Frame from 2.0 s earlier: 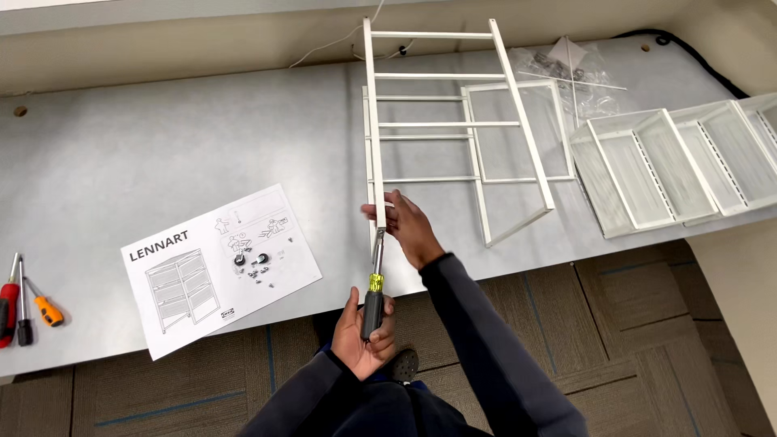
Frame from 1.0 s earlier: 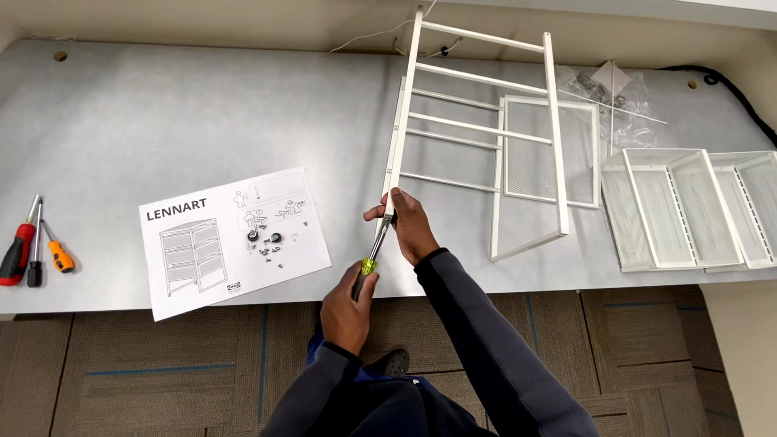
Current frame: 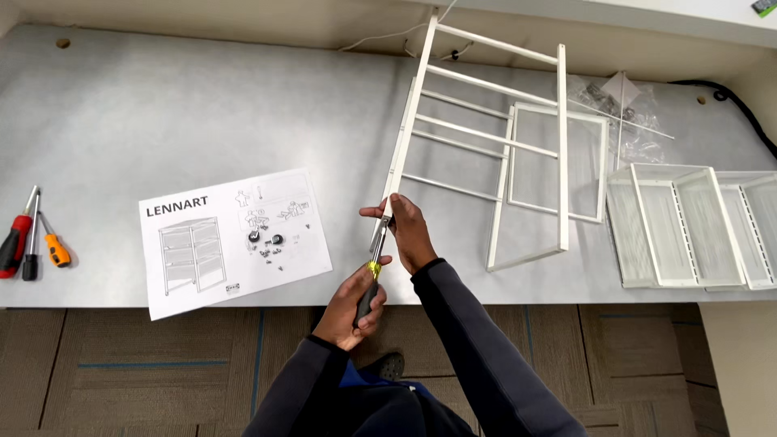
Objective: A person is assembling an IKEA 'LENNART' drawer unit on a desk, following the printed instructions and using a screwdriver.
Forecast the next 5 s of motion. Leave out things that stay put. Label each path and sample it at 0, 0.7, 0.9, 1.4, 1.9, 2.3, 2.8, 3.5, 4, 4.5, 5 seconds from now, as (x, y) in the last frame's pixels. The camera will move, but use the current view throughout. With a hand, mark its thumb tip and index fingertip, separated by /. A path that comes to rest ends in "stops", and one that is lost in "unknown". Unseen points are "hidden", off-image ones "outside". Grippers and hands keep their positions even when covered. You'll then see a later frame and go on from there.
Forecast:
yellow and black screwdriver: (374, 269) (354, 259) (352, 259) (341, 244) (313, 274) (331, 265) (358, 271) (338, 268) (341, 274) (355, 265) (398, 267)
white metal drawer unit frame: (476, 143) (468, 144) (468, 143) (462, 137) stops
small screw: (307, 226) (307, 226) (307, 226) (307, 226) (307, 226) (307, 226) (317, 230) (334, 237) hidden hidden hidden
left hand: (370, 269)/(389, 260) (356, 269)/(354, 238) (333, 251)/(366, 246) (326, 230)/(360, 239) (317, 279)/(326, 281) (316, 256)/(317, 271) (315, 232)/(313, 229) (344, 239)/(341, 238) (338, 246)/(342, 239) (350, 263)/(359, 263) (403, 272)/(394, 286)
right hand: (396, 194)/(382, 208) (384, 193)/(371, 204) (379, 187)/(367, 199) (372, 177)/(359, 188) (368, 219)/(371, 233) (338, 250)/(324, 264) (365, 250)/(354, 266) (348, 247)/(345, 251) (348, 249)/(348, 256) (355, 240)/(347, 249) (481, 274)/(470, 271)

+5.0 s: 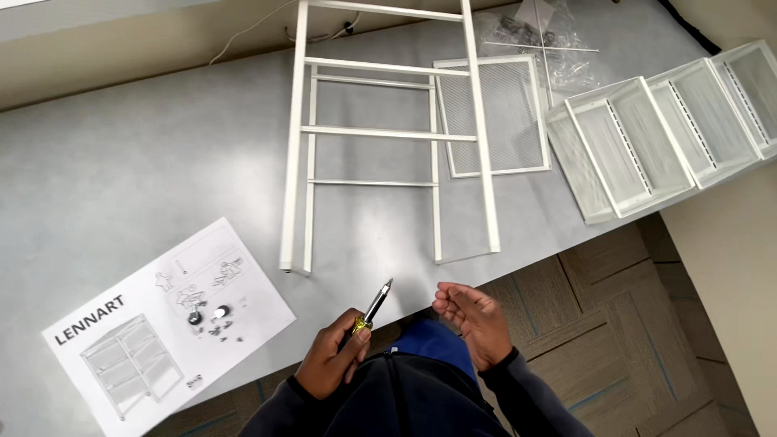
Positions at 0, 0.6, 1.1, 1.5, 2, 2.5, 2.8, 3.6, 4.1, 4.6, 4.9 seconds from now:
yellow and black screwdriver: (362, 324) (479, 316) (481, 268) (465, 243) (473, 220) (471, 223) (471, 215) stops
small screw: hidden hidden (491, 271) (494, 258) (493, 255) (490, 255) (492, 258) (489, 249) (498, 251) stops
left hand: (369, 329)/(365, 345) (489, 318)/(485, 333) (493, 270)/(494, 283) (484, 245)/(481, 247) (501, 230)/(488, 219) (500, 236)/(487, 220) (501, 230)/(486, 225) (502, 217)/(488, 217) (499, 220)/(485, 223) stops
right hand: (452, 289)/(440, 286) (499, 270)/(489, 244) (482, 270)/(481, 234) (486, 256)/(481, 230) (484, 254)/(485, 241) (481, 257)/(479, 244) (481, 257)/(477, 244) (481, 251)/(481, 237) (481, 254)/(489, 248) stops

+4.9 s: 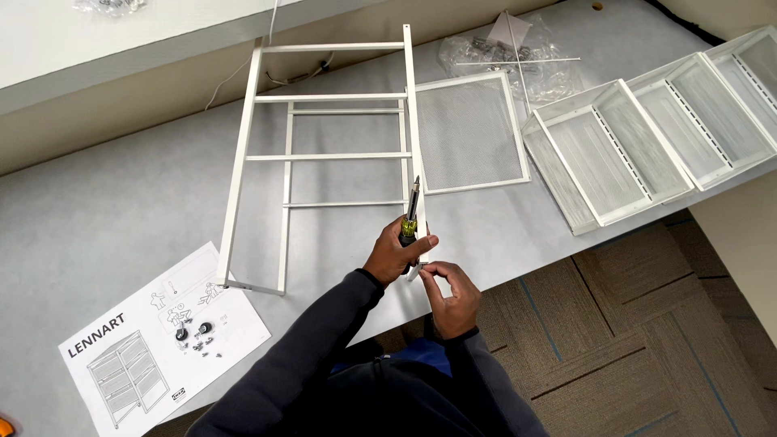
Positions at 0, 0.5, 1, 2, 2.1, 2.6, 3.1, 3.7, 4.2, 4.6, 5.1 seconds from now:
yellow and black screwdriver: (409, 227) (409, 229) (407, 232) (402, 236) (402, 237) (406, 237) (382, 271) (399, 340) stops
white metal drawer unit frame: (333, 161) (333, 163) (337, 164) (333, 166) (333, 167) (332, 168) (333, 176) (329, 181) stops
small screw: (421, 266) (421, 270) (419, 274) (417, 278) stops
left hand: (437, 239)/(426, 240) (437, 241)/(427, 241) (434, 244)/(426, 243) (431, 246)/(426, 241) (430, 246)/(425, 242) (433, 246)/(427, 243) (386, 270)/(394, 274) (403, 330)/(419, 343) (401, 323)/(418, 338) stops
right hand: (422, 268)/(426, 268) (423, 269)/(425, 269) (423, 273)/(423, 271) (418, 278)/(422, 278) (418, 278)/(422, 278) (421, 276)/(431, 269) (412, 282)/(413, 270) (415, 285)/(409, 276) stops

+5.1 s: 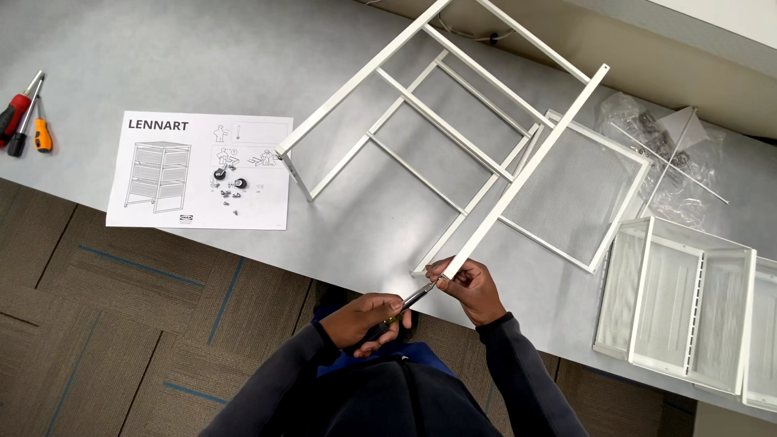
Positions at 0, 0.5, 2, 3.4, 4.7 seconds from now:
yellow and black screwdriver: (392, 314) (395, 318) (398, 325) (408, 326) (389, 313)
left hand: (401, 300)/(406, 326) (393, 307)/(399, 339) (402, 310)/(402, 342) (421, 326)/(405, 339) (406, 316)/(397, 325)
right hand: (433, 282)/(435, 271) (435, 281)/(435, 273) (444, 292)/(443, 286) (445, 287)/(443, 284) (428, 278)/(419, 260)

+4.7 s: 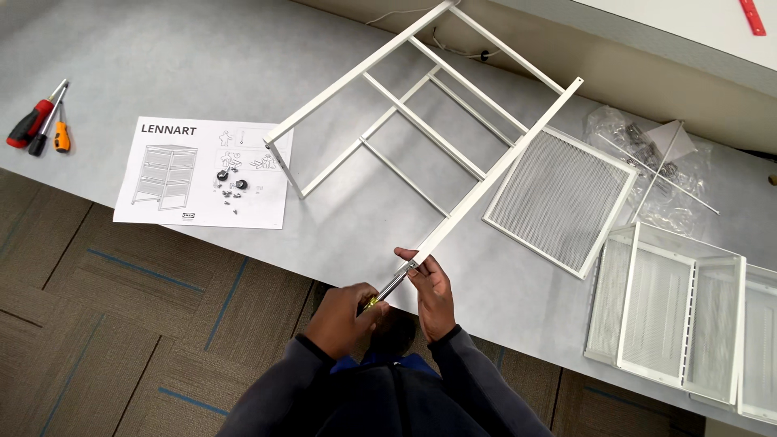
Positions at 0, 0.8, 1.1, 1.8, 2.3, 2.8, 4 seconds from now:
yellow and black screwdriver: (373, 302) (377, 301) (373, 298) (388, 291) (378, 286) (381, 289) (386, 282)
left hand: (388, 305)/(380, 314) (384, 300)/(376, 300) (340, 307)/(357, 339) (369, 313)/(372, 303) (350, 289)/(361, 294) (348, 289)/(367, 298) (377, 306)/(380, 275)
right hand: (410, 269)/(403, 253) (396, 276)/(386, 284) (402, 275)/(387, 277) (442, 236)/(405, 238) (437, 237)/(402, 242) (436, 236)/(402, 243) (440, 235)/(407, 245)

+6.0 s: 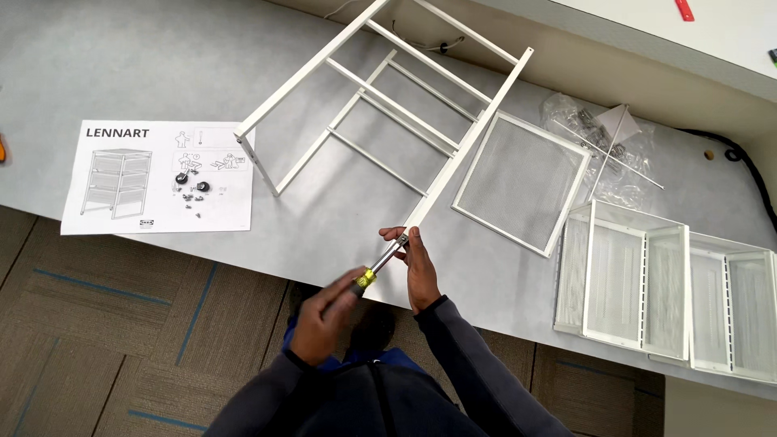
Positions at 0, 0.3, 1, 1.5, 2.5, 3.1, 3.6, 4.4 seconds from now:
yellow and black screwdriver: (365, 278) (356, 275) (366, 284) (371, 281) (381, 267) (377, 272) (378, 276) (356, 284)
left hand: (350, 295)/(365, 273) (314, 284)/(343, 263) (324, 283)/(372, 276) (342, 282)/(375, 282) (377, 282)/(376, 258) (384, 281)/(380, 256) (384, 286)/(382, 262) (293, 243)/(309, 243)
right hand: (417, 231)/(389, 242) (414, 232)/(385, 244) (414, 231)/(386, 243) (420, 228)/(391, 241) (428, 221)/(397, 230) (426, 222)/(395, 229) (425, 226)/(395, 234) (341, 276)/(341, 280)

